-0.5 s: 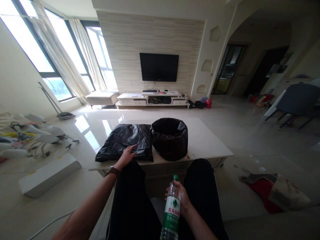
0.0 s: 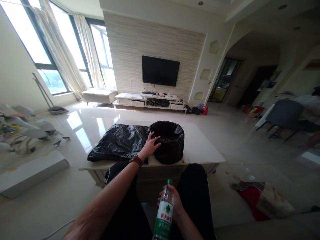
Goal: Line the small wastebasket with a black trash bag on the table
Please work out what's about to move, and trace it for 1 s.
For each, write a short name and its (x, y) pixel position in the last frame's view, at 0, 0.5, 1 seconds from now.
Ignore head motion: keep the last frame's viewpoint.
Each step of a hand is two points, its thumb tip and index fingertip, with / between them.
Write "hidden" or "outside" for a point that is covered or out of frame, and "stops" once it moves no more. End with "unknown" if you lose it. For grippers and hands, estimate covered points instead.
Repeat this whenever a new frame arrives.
plastic water bottle with green cap: (165, 212) (168, 185) (172, 150)
small wastebasket with black liner: (167, 141) (162, 147) (163, 152)
left hand: (160, 144)/(160, 137) (155, 161)/(155, 159) (155, 175)/(159, 173)

